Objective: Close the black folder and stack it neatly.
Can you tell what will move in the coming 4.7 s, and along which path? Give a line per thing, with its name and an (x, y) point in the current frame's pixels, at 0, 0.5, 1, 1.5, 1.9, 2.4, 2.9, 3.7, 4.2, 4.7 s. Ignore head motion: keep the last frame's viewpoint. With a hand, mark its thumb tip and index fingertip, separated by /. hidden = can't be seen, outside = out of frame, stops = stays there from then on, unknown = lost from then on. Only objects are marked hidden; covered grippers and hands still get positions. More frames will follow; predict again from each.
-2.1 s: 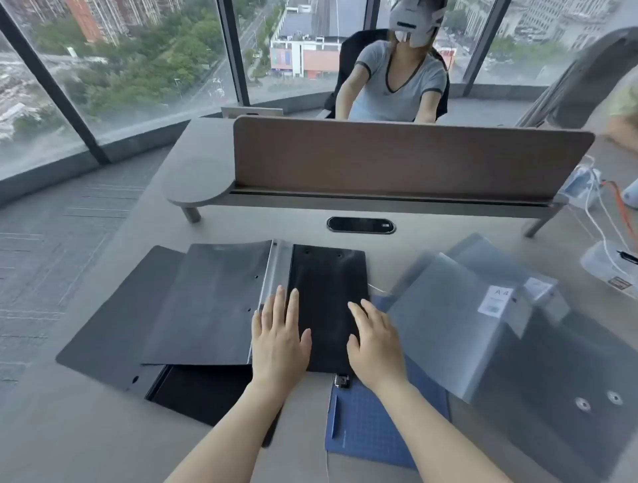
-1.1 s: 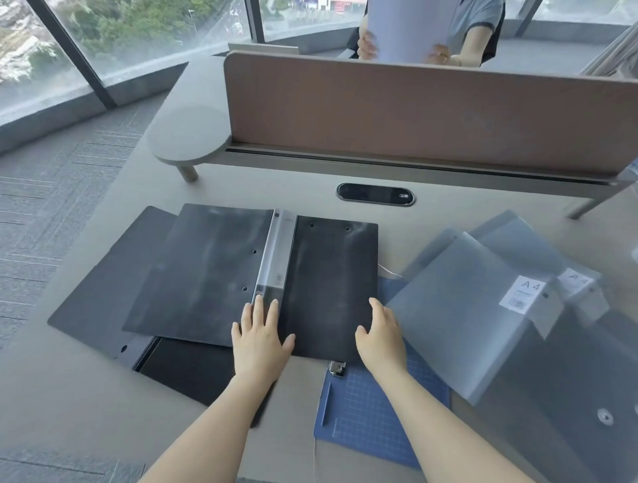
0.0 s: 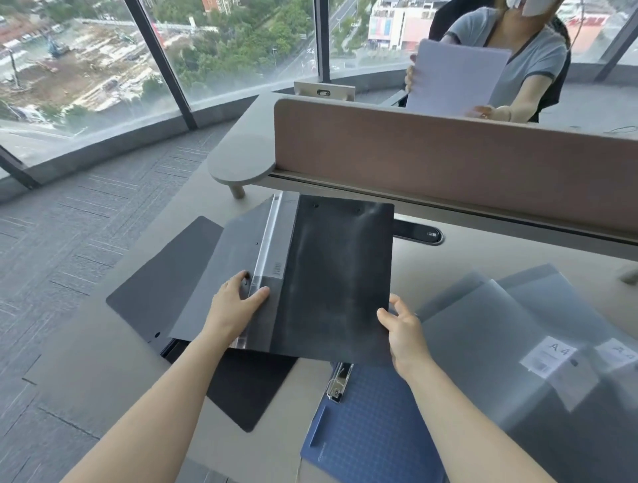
black folder with silver spine label: (304, 279) (284, 251) (241, 241) (267, 284) (299, 330) (314, 348) (348, 366) (363, 382) (366, 362) (366, 362)
left hand: (266, 286)/(246, 271) (228, 252)/(229, 239) (185, 239)/(194, 235) (223, 274)/(228, 273) (260, 322)/(259, 323) (272, 343)/(261, 345) (299, 358)/(292, 356) (312, 356)/(302, 358) (246, 343)/(243, 332) (213, 324)/(207, 306)
right hand: (379, 310)/(370, 294) (341, 289)/(332, 274) (298, 280)/(291, 273) (319, 302)/(335, 285) (350, 348)/(350, 335) (360, 357)/(369, 360) (403, 364)/(414, 384) (401, 357)/(415, 375) (316, 318)/(314, 303) (268, 316)/(276, 290)

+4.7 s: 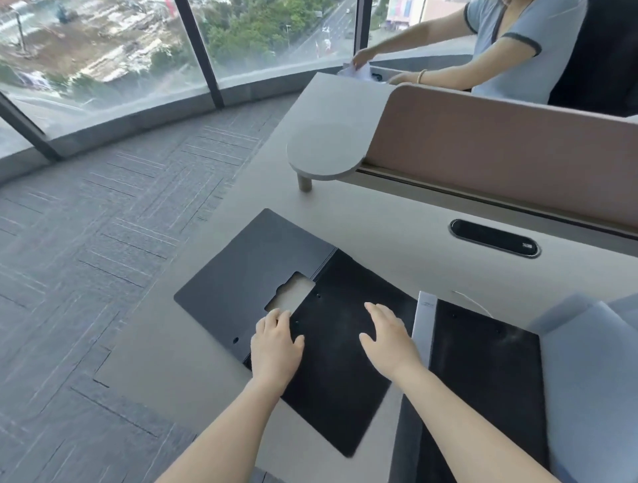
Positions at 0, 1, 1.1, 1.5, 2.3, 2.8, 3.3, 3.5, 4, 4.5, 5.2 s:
black folder with cut-out cover: (299, 319) (283, 308) (284, 308) (289, 305) (309, 279) (314, 246) (338, 291) (361, 308) (442, 374) (475, 414) (479, 415)
left hand: (299, 333)/(288, 312) (310, 308)/(295, 311) (311, 307)/(294, 313) (301, 291)/(291, 294) (296, 255)/(287, 257) (295, 231)/(278, 237) (298, 267)/(297, 264) (319, 284)/(317, 283) (386, 335)/(382, 337) (414, 374)/(409, 377) (430, 380)/(404, 365)
right hand: (364, 330)/(368, 301) (345, 326)/(352, 299) (348, 325)/(355, 298) (369, 296)/(391, 275) (348, 298)/(376, 297) (351, 288)/(360, 290) (389, 304)/(387, 318) (412, 322)/(411, 318) (504, 386)/(502, 381) (526, 420)/(530, 419) (534, 431)/(534, 433)

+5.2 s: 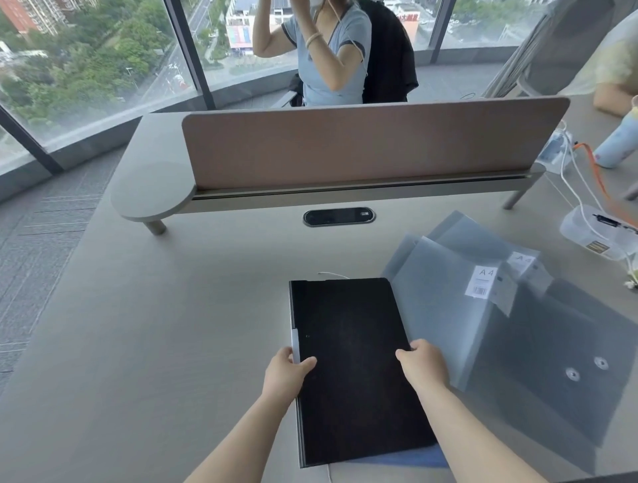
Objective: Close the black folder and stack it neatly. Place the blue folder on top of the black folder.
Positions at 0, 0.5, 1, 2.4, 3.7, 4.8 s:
black folder with cut-out cover: (359, 367) (350, 363) (250, 362) (200, 365) stops
blue grid clipboard: (414, 457) (414, 457) (414, 457) (414, 457) (368, 376) (286, 360)
left hand: (314, 358)/(298, 356) (310, 354)/(289, 347) (211, 362)/(203, 353) (256, 337)/(263, 330) (322, 355)/(315, 346) (240, 348)/(227, 344)
right hand: (405, 356)/(407, 358) (402, 359)/(413, 356) (315, 343)/(317, 334) (344, 344)/(342, 338) (392, 359)/(387, 351) (337, 348)/(337, 350)

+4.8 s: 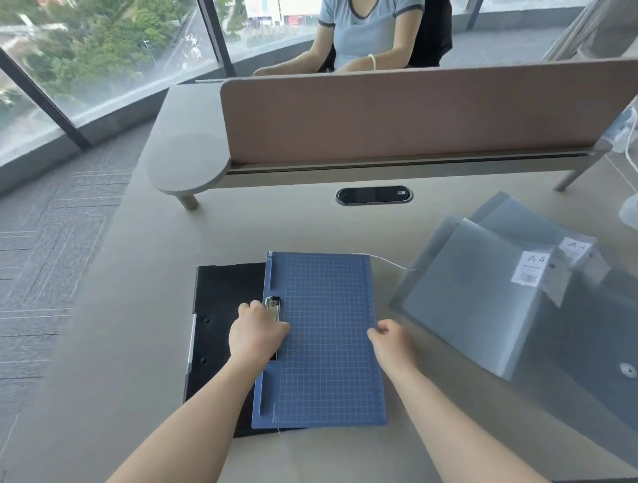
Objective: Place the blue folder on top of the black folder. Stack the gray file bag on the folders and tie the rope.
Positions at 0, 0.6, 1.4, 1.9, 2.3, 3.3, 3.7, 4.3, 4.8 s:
blue grid clipboard: (319, 339) (256, 343) (253, 346) (252, 334) stops
translucent gray file bag: (518, 314) (518, 314) (518, 314) (518, 314) (518, 314) (518, 314) (518, 314) (510, 314) (518, 288)
left hand: (276, 325)/(263, 320) (208, 336)/(198, 332) (208, 331)/(195, 323) (214, 307)/(198, 292) (288, 294)/(286, 279) (544, 321)/(512, 284) (533, 322)/(508, 287) (532, 320)/(507, 289) (537, 267)/(507, 243)
right hand: (373, 329)/(372, 331) (308, 334)/(306, 334) (306, 334)/(311, 319) (313, 331)/(318, 316) (364, 319)/(361, 305) (579, 284)/(583, 260) (567, 262)/(563, 245) (563, 248)/(558, 253) (549, 211)/(550, 208)

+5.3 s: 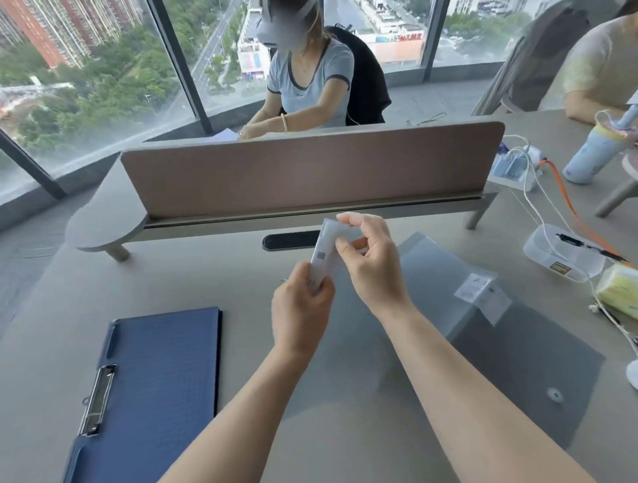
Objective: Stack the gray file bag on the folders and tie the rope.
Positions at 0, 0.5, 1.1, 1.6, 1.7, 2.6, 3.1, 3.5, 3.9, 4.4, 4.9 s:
translucent gray file bag: (334, 309) (310, 284) (290, 344) (292, 377) (291, 379) (298, 376) stops
left hand: (322, 281)/(310, 293) (273, 245)/(274, 240) (244, 303)/(245, 296) (250, 336)/(245, 331) (252, 339)/(242, 325) (308, 379)/(310, 338) (308, 377)/(311, 338) (307, 376)/(310, 337) (308, 377)/(310, 338) (308, 377)/(311, 338) (249, 359)/(240, 341)
right hand: (341, 238)/(337, 219) (377, 248)/(385, 232) (353, 342)/(346, 342) (347, 379)/(344, 374) (345, 381)/(344, 375) (353, 360)/(351, 369) (318, 345)/(319, 353) (337, 370)/(337, 381) (347, 342)/(347, 353) (330, 338)/(335, 346) (357, 355)/(352, 360)

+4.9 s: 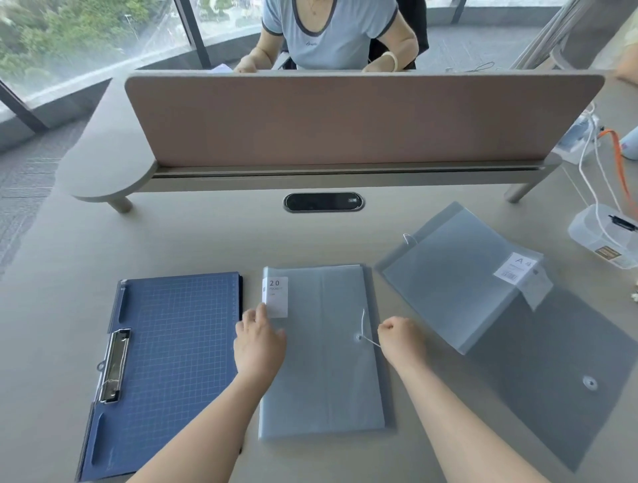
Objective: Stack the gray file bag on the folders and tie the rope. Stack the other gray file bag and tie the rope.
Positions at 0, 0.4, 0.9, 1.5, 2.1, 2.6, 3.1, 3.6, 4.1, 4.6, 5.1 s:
translucent gray file bag: (324, 349) (324, 354) (241, 353) (180, 365) (186, 366) (186, 335) stops
translucent gray file bag: (500, 315) (500, 315) (500, 315) (500, 315) (500, 315) (500, 315) (500, 315) (500, 315) (500, 315) (500, 315) (550, 297)
left hand: (275, 331)/(264, 310) (282, 328)/(276, 340) (189, 319)/(193, 331) (101, 337)/(107, 355) (110, 339)/(112, 354) (115, 318)/(103, 304) (300, 293)/(300, 280) (458, 327)/(450, 305) (498, 336)/(481, 300) (495, 331)/(484, 296) (498, 330)/(481, 293)
right hand: (392, 334)/(389, 340) (386, 344)/(382, 346) (307, 331)/(313, 330) (235, 345)/(238, 340) (229, 343)/(244, 340) (250, 338)/(255, 343) (368, 327)/(365, 338) (512, 335)/(504, 319) (558, 318)/(563, 295) (549, 278)/(557, 258) (553, 264)/(550, 257)

